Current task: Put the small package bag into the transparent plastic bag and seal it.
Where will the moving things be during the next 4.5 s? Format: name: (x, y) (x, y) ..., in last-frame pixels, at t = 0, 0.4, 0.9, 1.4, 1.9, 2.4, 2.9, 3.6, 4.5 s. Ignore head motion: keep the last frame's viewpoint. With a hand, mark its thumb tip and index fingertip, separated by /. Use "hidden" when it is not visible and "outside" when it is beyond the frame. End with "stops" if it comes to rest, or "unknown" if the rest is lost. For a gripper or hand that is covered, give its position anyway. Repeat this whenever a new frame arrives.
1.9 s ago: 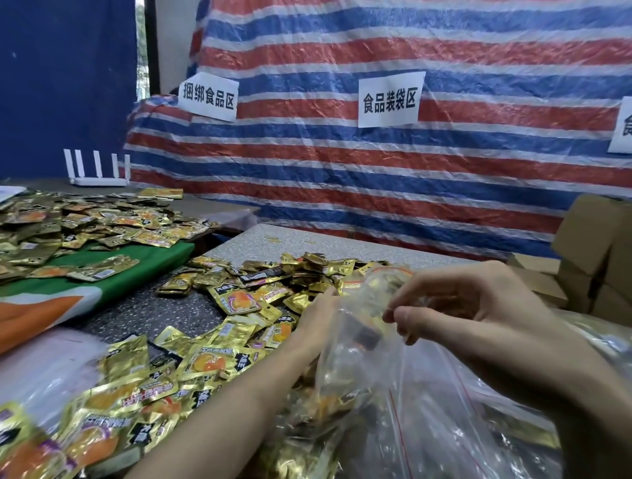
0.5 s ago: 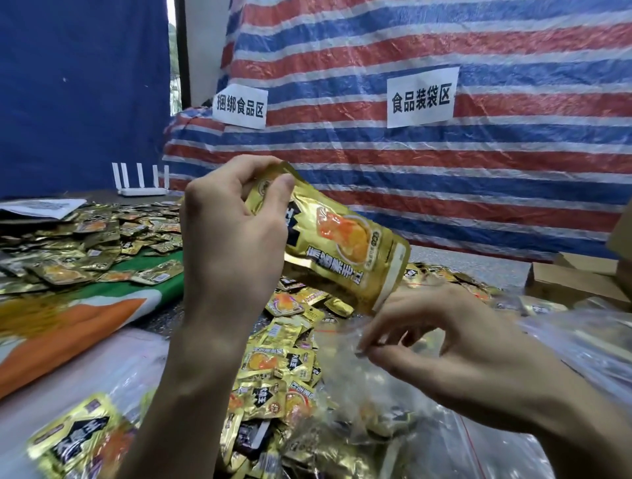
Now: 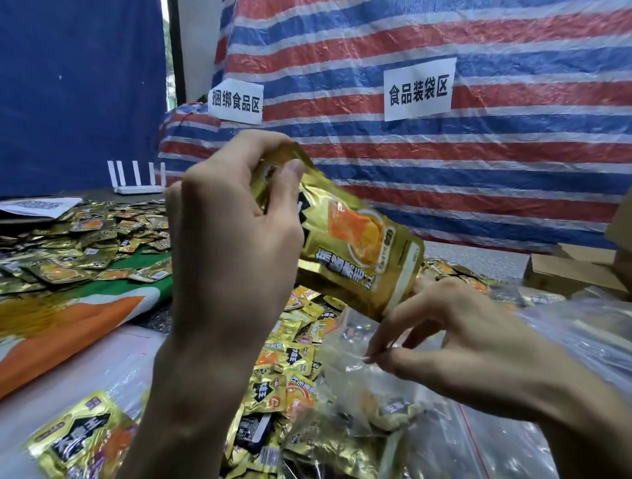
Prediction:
transparent zip bag: (370, 380) (367, 376) (357, 366) (351, 367) (340, 348) (343, 345) (346, 345) (339, 379) (342, 391)
gold snack packet: (341, 235) (357, 262) (350, 292) (350, 361) (321, 355) (318, 353) (319, 357) (348, 387) (349, 394)
left hand: (297, 150)/(300, 134) (335, 184)/(342, 172) (350, 207)/(355, 200) (373, 230)/(374, 281) (308, 272)/(318, 270) (293, 281)/(292, 273) (291, 281)/(284, 277) (361, 318)/(357, 316) (356, 329)/(345, 336)
right hand: (375, 360)/(358, 367) (382, 341)/(367, 343) (361, 338)/(352, 331) (345, 304)/(359, 304) (393, 334)/(400, 334) (409, 303)/(400, 309) (433, 313)/(419, 309) (359, 326)/(359, 324) (348, 331)/(351, 332)

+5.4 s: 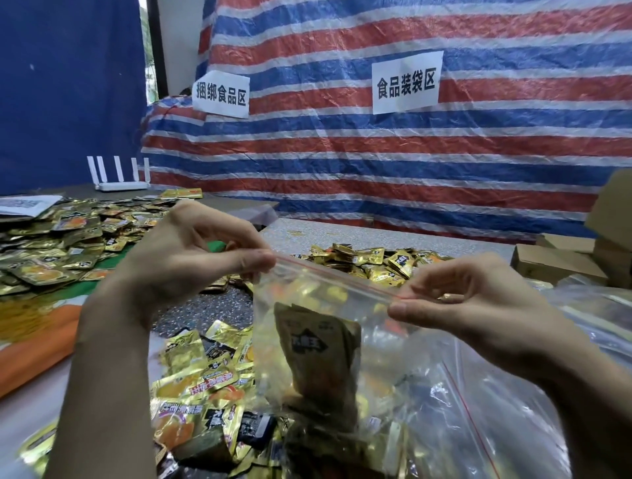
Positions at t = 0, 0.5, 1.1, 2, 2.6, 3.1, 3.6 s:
transparent zip bag: (328, 346) (335, 346) (347, 386) (342, 393) stops
gold snack packet: (320, 360) (312, 353) (348, 389) (350, 406) stops
transparent zip bag: hidden hidden hidden outside (88, 426) (322, 325) (389, 302)
left hand: (278, 266)/(280, 263) (263, 253)/(264, 257) (412, 318)/(376, 330) (66, 405)/(47, 413) (98, 349)/(117, 346) (309, 274)/(314, 270) (385, 275)/(373, 299)
right hand: (386, 316)/(390, 321) (420, 319)/(416, 315) (445, 291)/(430, 277) (360, 376)/(353, 376) (362, 351)/(347, 339) (391, 316)/(389, 314) (403, 293)/(399, 290)

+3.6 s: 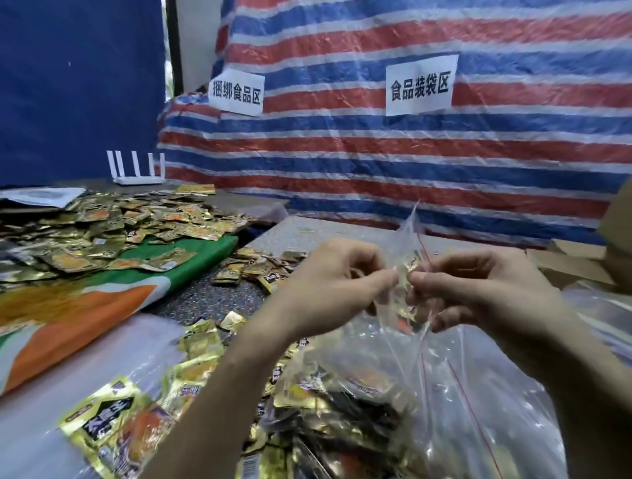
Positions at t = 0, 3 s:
transparent zip bag: (400, 296) (435, 342)
left hand: (397, 272)/(384, 294) (359, 248)/(365, 255)
right hand: (413, 289)/(409, 286) (443, 287)/(441, 302)

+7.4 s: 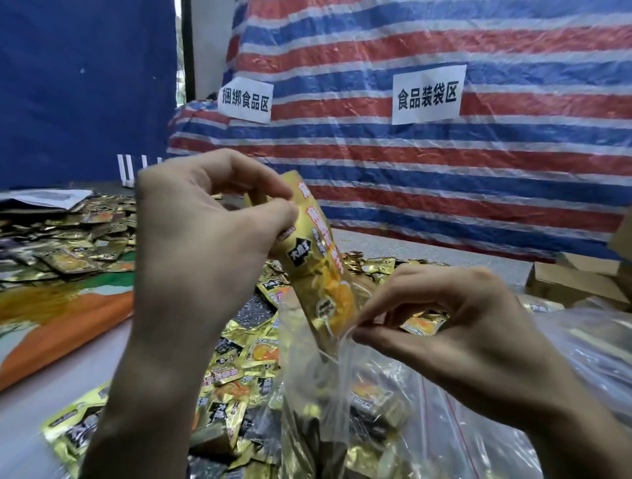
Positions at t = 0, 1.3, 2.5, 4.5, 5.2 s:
transparent zip bag: (316, 380) (289, 377) (192, 391) (257, 364) (389, 344)
gold snack packet: (311, 444) (254, 426) (201, 440) (212, 432) hidden
gold snack packet: (314, 262) (299, 433) (255, 438) (260, 408) (346, 379)
left hand: (312, 196)/(300, 172) (248, 296)/(268, 290) (303, 313)/(283, 287) (246, 257)/(252, 257) (324, 224)/(327, 230)
right hand: (349, 344)/(350, 339) (350, 344)/(363, 340) (304, 329)/(306, 340) (353, 341)/(363, 347) (426, 321)/(436, 333)

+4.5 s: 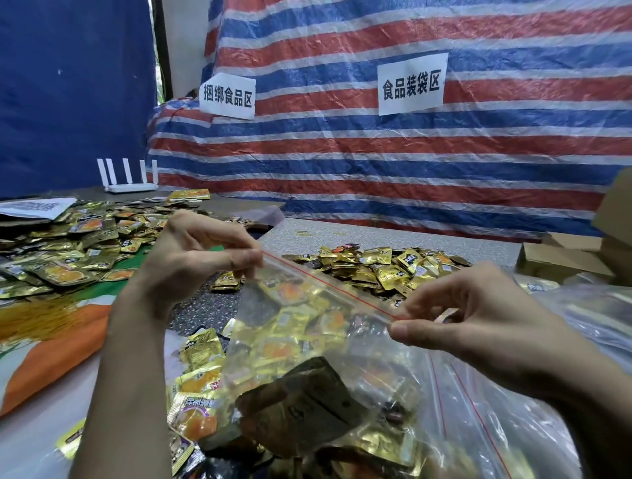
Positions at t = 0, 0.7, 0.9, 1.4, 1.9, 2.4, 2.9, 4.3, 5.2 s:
transparent zip bag: (316, 363) (434, 334) (458, 315) (393, 374) (357, 407) stops
gold snack packet: (301, 405) (379, 370) (400, 343) (361, 367) (370, 394) (370, 394) (370, 394) hidden hidden
transparent zip bag: hidden hidden hidden hidden (82, 412) (45, 456) (120, 388) (423, 338) (394, 356)
left hand: (258, 258)/(264, 257) (333, 220)/(336, 226) (405, 204)/(409, 217) (452, 354)/(444, 335) (184, 364)/(184, 359) (150, 380)/(127, 404) (200, 272)/(189, 284) (406, 316)/(411, 338) (317, 261)/(303, 312)
right hand: (377, 333)/(388, 337) (442, 308)/(453, 319) (468, 312)/(491, 326) (459, 281)/(485, 295) (370, 331)/(388, 337) (376, 332)/(377, 335) (372, 330)/(364, 323) (434, 324)/(435, 335) (474, 319)/(451, 345)

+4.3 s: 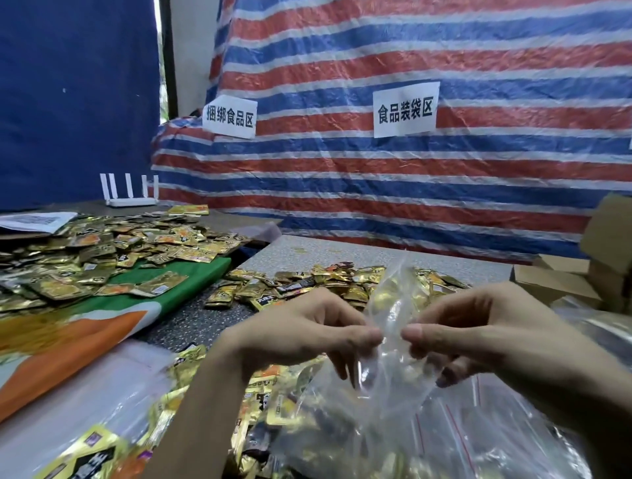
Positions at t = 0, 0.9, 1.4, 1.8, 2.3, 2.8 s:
transparent zip bag: (387, 360) (360, 377) (373, 376) (370, 349) (378, 359) (375, 403)
left hand: (382, 338)/(384, 360) (299, 284)/(284, 332) (293, 293)/(290, 287) (294, 295)/(286, 278) (283, 286)/(289, 279) (247, 257)/(261, 264)
right hand: (404, 347)/(406, 357) (441, 342)/(420, 367) (400, 348)/(397, 365) (386, 349)/(377, 353) (392, 358)/(384, 359) (382, 353)/(380, 365)

